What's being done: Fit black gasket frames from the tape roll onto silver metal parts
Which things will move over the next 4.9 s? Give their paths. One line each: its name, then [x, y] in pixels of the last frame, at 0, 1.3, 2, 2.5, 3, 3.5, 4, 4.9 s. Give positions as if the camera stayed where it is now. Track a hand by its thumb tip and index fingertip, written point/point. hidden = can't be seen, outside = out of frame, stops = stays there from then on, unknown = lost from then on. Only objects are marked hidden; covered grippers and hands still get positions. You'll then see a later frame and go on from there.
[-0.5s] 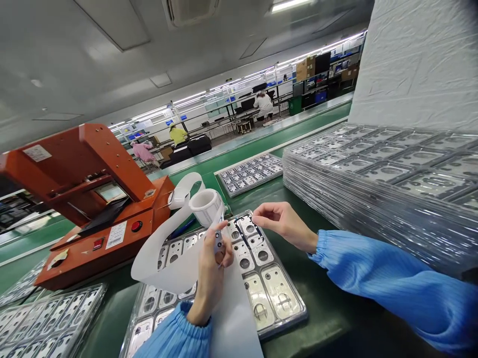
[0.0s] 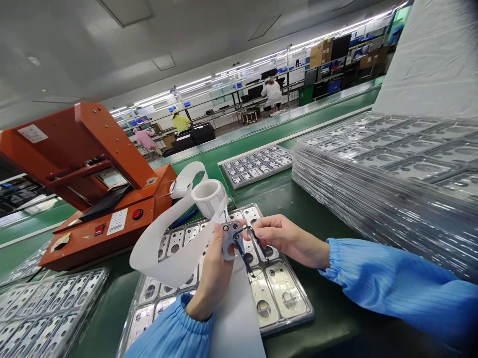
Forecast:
silver metal plate with holes: [232, 240] [255, 236] [255, 238] [258, 236] stops
black gasket frame: [250, 249] [250, 181] [256, 238] [259, 235] stops
left hand: [221, 220]/[243, 224] [256, 239]/[256, 243] [255, 240]/[253, 220] [256, 242]/[251, 215] stops
right hand: [254, 234]/[256, 241] [257, 227]/[256, 191] [256, 230]/[263, 229] [259, 225]/[265, 226] stops

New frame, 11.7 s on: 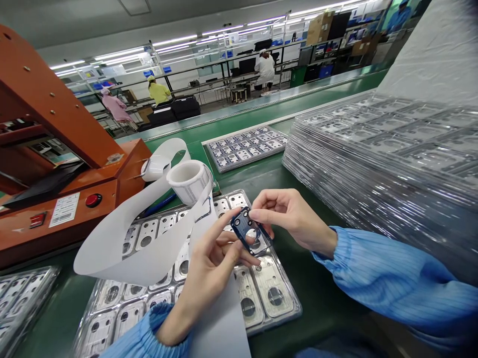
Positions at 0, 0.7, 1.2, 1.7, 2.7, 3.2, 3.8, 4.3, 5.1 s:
silver metal plate with holes: [247, 230] [246, 232] [247, 232] [247, 231] [234, 221] [235, 221] [237, 223] [232, 220] [232, 221]
black gasket frame: [249, 231] [253, 232] [253, 232] [253, 233] [235, 221] [236, 221] [236, 223] [233, 220] [233, 221]
left hand: [244, 239]/[240, 206] [242, 243]/[246, 212] [242, 243]/[244, 212] [243, 243]/[246, 215] [233, 232]/[219, 202] [233, 233]/[221, 201] [235, 233]/[227, 203] [230, 231]/[230, 204] [231, 232]/[232, 205]
right hand: [246, 217]/[255, 218] [247, 218]/[255, 221] [251, 217]/[255, 220] [249, 219]/[256, 222] [245, 226]/[258, 230] [248, 226]/[258, 228] [250, 225]/[265, 232] [247, 231]/[254, 228] [248, 237]/[258, 229]

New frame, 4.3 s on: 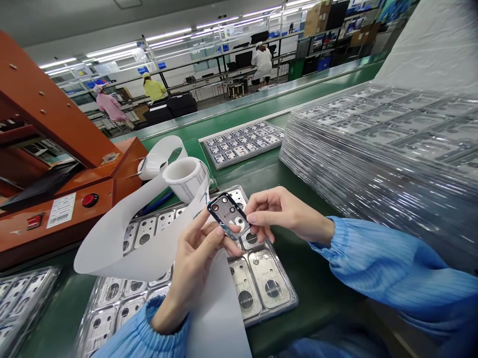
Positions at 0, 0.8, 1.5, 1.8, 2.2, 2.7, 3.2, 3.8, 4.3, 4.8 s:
left hand: [226, 226]/[226, 200] [227, 227]/[228, 201] [226, 227]/[228, 205] [229, 232]/[235, 221] [220, 218]/[234, 227] [240, 227]/[240, 249] [228, 222]/[240, 241] [240, 233]/[236, 252] [231, 234]/[236, 255] [220, 232]/[230, 256]
right hand: [242, 225]/[250, 223] [243, 232]/[254, 224] [244, 224]/[250, 225] [244, 227]/[253, 226] [243, 225]/[255, 222] [240, 223]/[252, 222] [240, 224]/[251, 222] [244, 231]/[251, 231] [240, 234]/[254, 233] [243, 238]/[259, 234]

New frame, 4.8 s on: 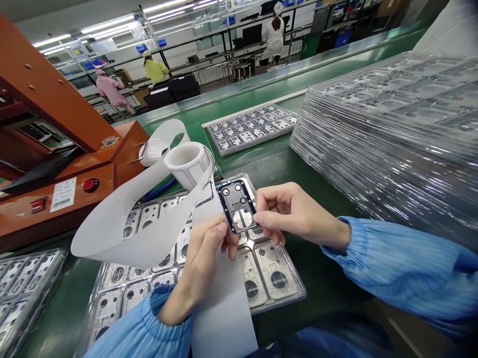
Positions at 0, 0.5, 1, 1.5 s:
left hand: [225, 222]/[235, 247] [236, 225]/[232, 255] [230, 227]/[238, 252] [234, 228]/[236, 255]

